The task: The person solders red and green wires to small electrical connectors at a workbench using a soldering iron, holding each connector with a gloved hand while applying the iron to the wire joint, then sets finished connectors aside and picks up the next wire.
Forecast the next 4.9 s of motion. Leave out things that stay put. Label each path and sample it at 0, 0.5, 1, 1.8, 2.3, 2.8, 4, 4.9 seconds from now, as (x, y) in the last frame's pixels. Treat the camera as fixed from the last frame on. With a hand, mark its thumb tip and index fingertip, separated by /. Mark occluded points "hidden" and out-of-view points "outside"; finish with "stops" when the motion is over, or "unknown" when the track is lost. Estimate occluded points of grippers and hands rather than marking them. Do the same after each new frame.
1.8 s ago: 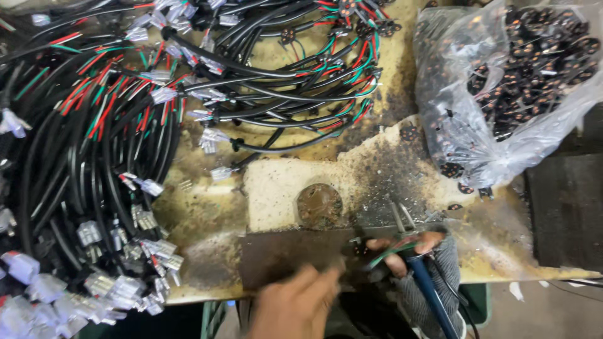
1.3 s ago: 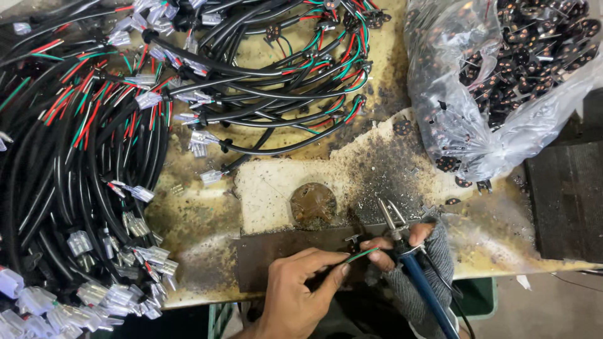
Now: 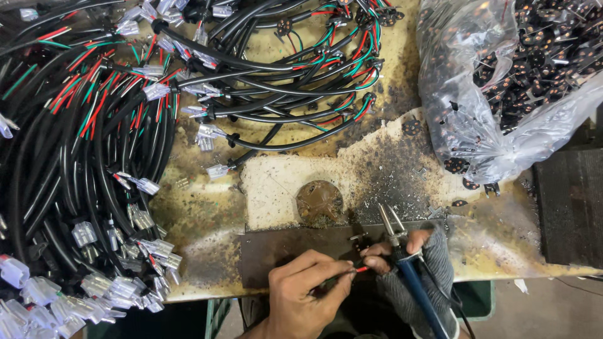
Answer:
blue-handled soldering iron: (409, 273) (420, 281) (393, 289) (418, 322) (423, 334) (444, 330) outside (410, 324)
black cable with red and green wires: (316, 290) (283, 270) (299, 288) (306, 282) (309, 284) (311, 285) stops
small black round connector: (361, 242) (361, 242) (344, 258) (345, 256) (340, 253) stops
left hand: (348, 275)/(346, 262) (314, 238)/(307, 234) (342, 272)/(339, 265) (350, 269)/(339, 267) (349, 271)/(339, 267) (353, 270)/(342, 266) (354, 270)/(342, 271) (353, 270)/(342, 272)
right hand: (372, 258)/(406, 245) (386, 264)/(414, 251) (377, 281)/(393, 253) (388, 315)/(396, 304) (401, 310)/(403, 313) (417, 309)/(428, 308) (412, 315)/(420, 323) (388, 322)/(378, 314)

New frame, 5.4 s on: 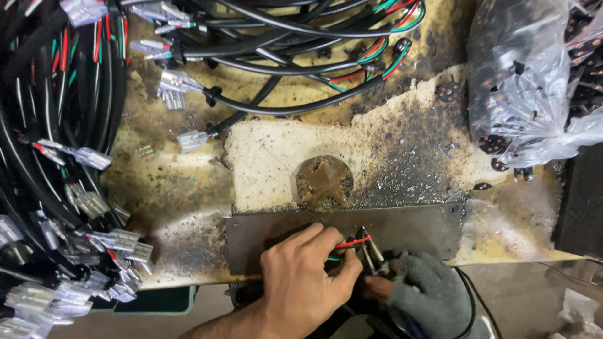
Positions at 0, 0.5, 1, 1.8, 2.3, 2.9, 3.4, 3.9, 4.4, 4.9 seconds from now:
blue-handled soldering iron: (396, 294) (404, 261) (410, 256) (405, 263) (374, 256) (370, 257) (387, 300) (410, 295) (397, 296) (419, 302)
black cable with red and green wires: (306, 268) (307, 266) (315, 274) (275, 253) (299, 269) (292, 262) (295, 264) (299, 262) stops
small black round connector: (351, 245) (353, 245) (355, 234) (326, 223) (341, 229) (335, 234) (341, 234) (345, 232) stops
left hand: (351, 250)/(336, 249) (353, 256)/(343, 242) (351, 253)/(346, 242) (314, 210)/(304, 220) (336, 237)/(328, 240) (333, 241)/(323, 238) (338, 241)/(328, 243) (343, 240)/(330, 243) (347, 239)/(335, 243) (347, 239)/(338, 240)
right hand: (379, 295)/(368, 276) (360, 253)/(378, 235) (371, 247)/(382, 234) (363, 252)/(397, 238) (373, 233)/(373, 228) (380, 212)/(363, 233) (370, 269)/(377, 266) (378, 265)/(387, 264) (375, 269)/(380, 268) (393, 271)/(404, 260)

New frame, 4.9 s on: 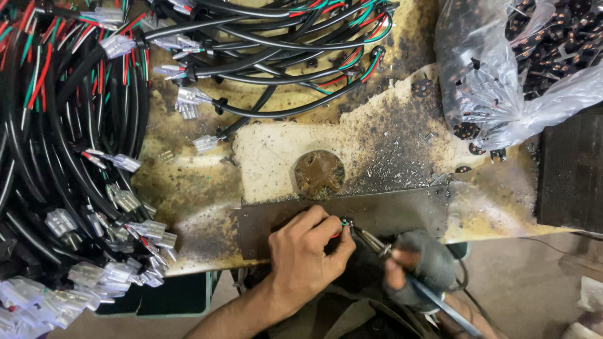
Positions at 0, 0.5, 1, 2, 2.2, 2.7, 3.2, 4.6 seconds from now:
blue-handled soldering iron: (418, 284) (416, 281) (412, 284) (430, 133) (441, 167) (431, 250) (467, 237) (457, 242)
right hand: (393, 258)/(402, 247) (384, 258)/(392, 254) (390, 252)/(399, 247) (446, 79)/(429, 95) (480, 132)/(448, 142) (404, 214)/(445, 218) (425, 210)/(465, 201) (427, 213)/(458, 206)

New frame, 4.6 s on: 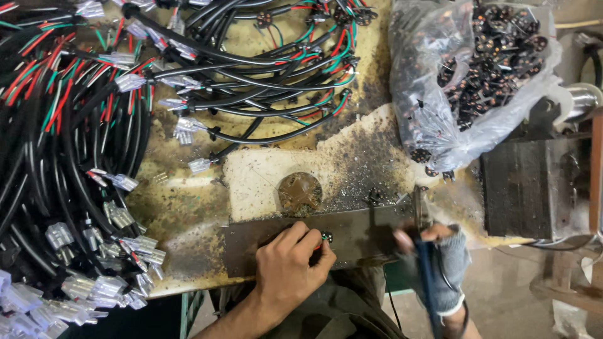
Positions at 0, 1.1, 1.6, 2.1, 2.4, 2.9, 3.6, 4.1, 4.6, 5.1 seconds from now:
blue-handled soldering iron: (424, 259) (452, 218) (417, 240) (409, 228) (393, 238) (380, 277) (372, 252) (370, 241) (366, 245) (385, 254)
black cable with red and green wires: (292, 266) (288, 263) (291, 264) (294, 257) (295, 258) (291, 265) (293, 266) (229, 144) (221, 56) (221, 56)
black cable with red and green wires: hidden hidden hidden hidden hidden hidden hidden hidden (86, 167) (312, 273)
small black round connector: (326, 237) (321, 237) (323, 234) (328, 228) (327, 229) (326, 237) (327, 235) (327, 132) (322, 111) (322, 111)
small black round connector: (449, 175) (445, 177) (368, 218) (371, 214) (379, 218) (378, 218) (337, 234) stops
left hand: (325, 243)/(315, 247) (321, 242)/(310, 247) (323, 241)/(313, 243) (327, 236)/(317, 238) (326, 236)/(316, 238) (325, 242)/(313, 247) (325, 246)/(314, 247) (255, 186)/(279, 128) (98, 168)/(73, 169) (335, 272)/(324, 260)
right hand: (397, 234)/(422, 226) (446, 187)/(473, 195) (380, 226)/(418, 218) (382, 206)/(409, 197) (386, 216)/(380, 206) (370, 257)/(368, 242) (338, 235)/(366, 221) (339, 222)/(369, 213) (331, 228)/(363, 217) (349, 247)/(376, 225)

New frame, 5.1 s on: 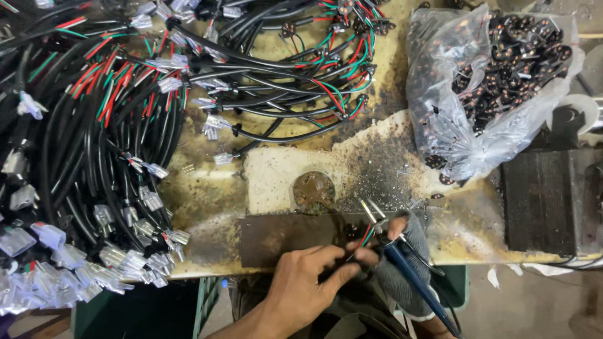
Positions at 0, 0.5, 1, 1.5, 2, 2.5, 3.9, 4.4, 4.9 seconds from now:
blue-handled soldering iron: (400, 263) (399, 254) (398, 261) (391, 260) (389, 261) (391, 262) (391, 315) (398, 314) (406, 319)
black cable with red and green wires: (325, 275) (314, 267) (307, 262) (310, 265) (306, 265) (276, 251) (299, 269) (303, 268) (304, 268)
small black round connector: (351, 230) (351, 230) (351, 230) (351, 230) (351, 230) (351, 230) (336, 240) stops
left hand: (348, 276)/(338, 263) (340, 252)/(338, 245) (337, 245)/(336, 249) (337, 252)/(338, 238) (336, 245)/(332, 239) (307, 219)/(302, 220) (340, 252)/(330, 250) stops
right hand: (363, 252)/(392, 233) (362, 242)/(393, 227) (356, 245)/(391, 233) (355, 242)/(388, 233) (353, 244)/(384, 233) (359, 244)/(387, 235) (363, 286)/(364, 294) (384, 286)/(389, 283) (384, 290)/(389, 301)

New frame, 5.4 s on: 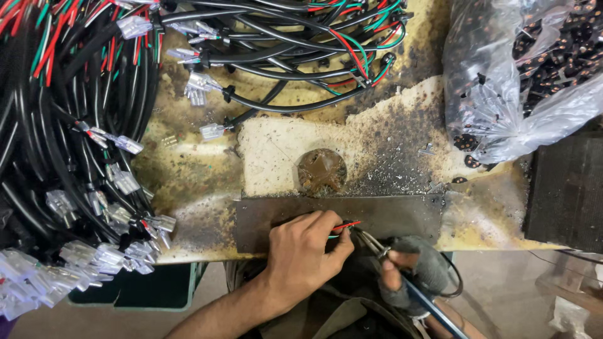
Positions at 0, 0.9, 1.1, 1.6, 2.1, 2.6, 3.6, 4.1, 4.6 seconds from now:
blue-handled soldering iron: (413, 287) (412, 289) (403, 292) (423, 283) (392, 275) (395, 279) (389, 245) (378, 243) (382, 252)
black cable with red and green wires: (303, 245) (305, 246) (304, 247) (304, 248) (304, 246) (303, 248) (303, 245) (280, 248) (271, 243)
small black round connector: (349, 225) (349, 225) (348, 225) (348, 226) (347, 225) (346, 226) (346, 215) (328, 218) (331, 235)
left hand: (348, 233)/(335, 231) (348, 233)/(337, 232) (348, 234)/(337, 232) (348, 233)/(337, 231) (347, 233)/(334, 231) (346, 233)/(334, 231) (341, 227)/(336, 219) (322, 218)/(318, 217) (320, 217)/(309, 227)
right hand: (405, 256)/(410, 255) (392, 252)/(395, 257) (370, 266)/(373, 272) (393, 260)/(400, 249) (369, 260)/(381, 260) (368, 262)/(385, 254) (351, 225)/(381, 218) (345, 225)/(375, 217) (341, 243)/(372, 229)

